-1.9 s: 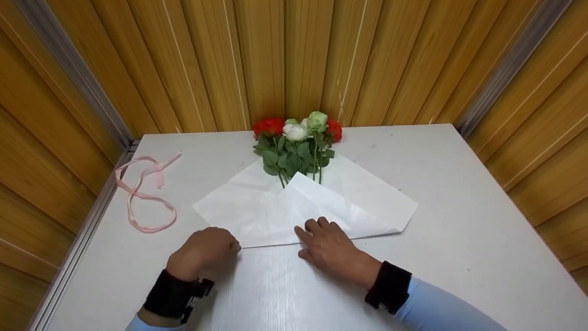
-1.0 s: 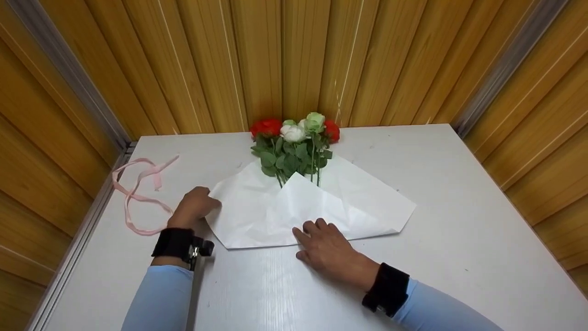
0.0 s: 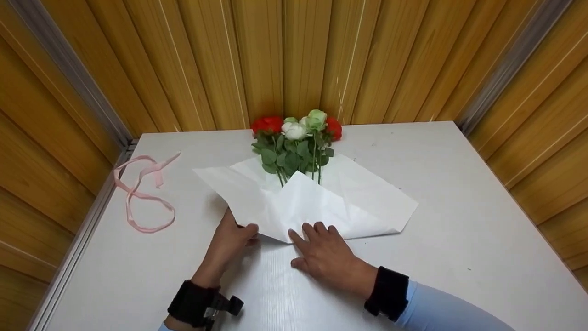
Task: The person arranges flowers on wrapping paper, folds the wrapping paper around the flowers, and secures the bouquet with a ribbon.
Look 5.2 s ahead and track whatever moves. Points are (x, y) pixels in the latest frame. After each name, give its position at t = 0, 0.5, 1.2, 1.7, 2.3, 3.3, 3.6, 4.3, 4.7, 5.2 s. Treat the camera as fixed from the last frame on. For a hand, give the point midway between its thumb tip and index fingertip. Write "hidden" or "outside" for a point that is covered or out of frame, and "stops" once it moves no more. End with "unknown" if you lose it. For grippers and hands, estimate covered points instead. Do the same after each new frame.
white wrapping paper: (304, 201) (312, 199) (317, 194) stops
left hand: (258, 219) (281, 217) (307, 215) (309, 219) (294, 238) (292, 238) (298, 237) (297, 231) (292, 228) (283, 214)
right hand: (297, 248) (297, 252) (316, 249) (333, 215) (331, 217) (334, 220) (335, 219) (302, 244) (300, 252) (300, 253)

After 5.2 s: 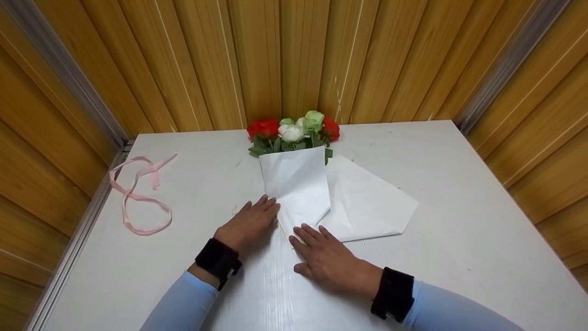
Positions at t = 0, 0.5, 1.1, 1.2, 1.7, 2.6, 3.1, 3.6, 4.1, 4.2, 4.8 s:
left hand: (280, 216) (272, 206) (287, 212) stops

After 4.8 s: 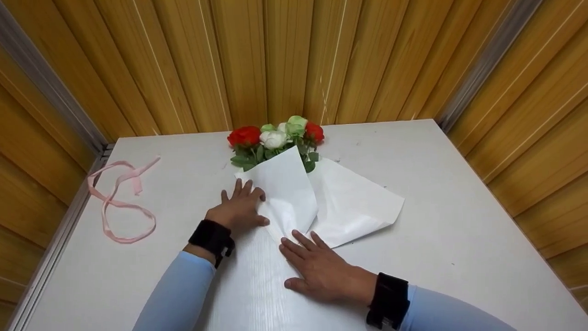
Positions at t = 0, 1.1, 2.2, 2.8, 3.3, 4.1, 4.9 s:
left hand: (267, 211) (263, 241) (245, 202) (243, 190) (272, 217) unknown

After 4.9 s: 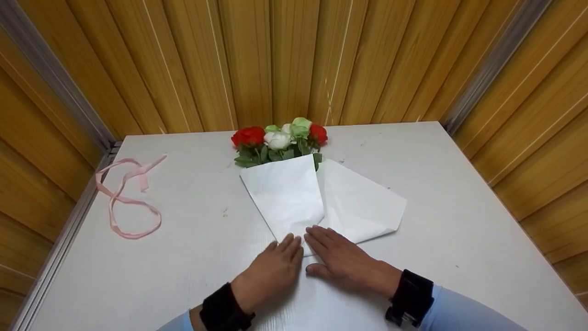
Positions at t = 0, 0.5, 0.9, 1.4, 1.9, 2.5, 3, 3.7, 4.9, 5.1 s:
left hand: (298, 253) (304, 266) (306, 265) (304, 267) (304, 264) (306, 270) (306, 254) (304, 234) (314, 238) (315, 239)
right hand: (312, 255) (326, 235) (306, 240) (321, 221) (321, 234) (351, 264) (403, 224) (402, 214) (396, 200) (388, 207)

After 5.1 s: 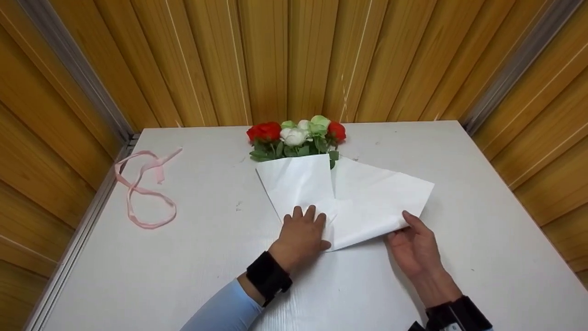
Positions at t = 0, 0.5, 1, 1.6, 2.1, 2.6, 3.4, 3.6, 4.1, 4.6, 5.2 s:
white wrapping paper: (320, 198) (319, 196) (316, 196) (301, 194) (296, 196) (296, 199) (298, 198) (298, 198) (298, 198) stops
left hand: (329, 236) (328, 235) (331, 231) (322, 224) (283, 188) (266, 198) (267, 203) (267, 203) (266, 205) (264, 200) (273, 191)
right hand: (404, 207) (370, 226) (347, 225) (329, 217) (325, 224) (333, 228) (342, 234) (341, 230) (343, 232) (347, 233) (350, 233)

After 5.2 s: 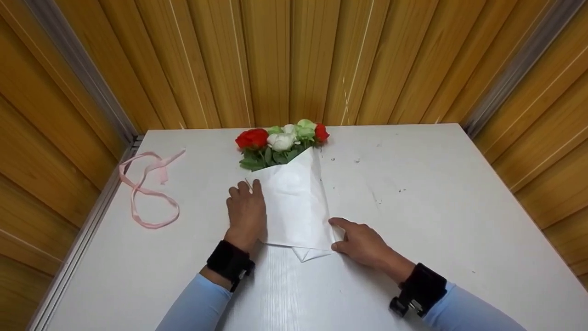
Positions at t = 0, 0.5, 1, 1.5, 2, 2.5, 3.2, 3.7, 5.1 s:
white wrapping paper: (291, 203) (291, 204) (291, 204) (303, 200) (302, 200) (300, 206) stops
bunch of red, white and green flowers: (281, 147) (281, 147) (282, 147) (305, 144) (305, 145) (312, 149) stops
left hand: (264, 197) (323, 240) (324, 243) (323, 246) (320, 249) (321, 256) (319, 265) stops
right hand: (336, 237) (339, 237) (340, 238) (342, 242) (337, 245) (332, 255) (335, 254) (342, 265) (340, 223)

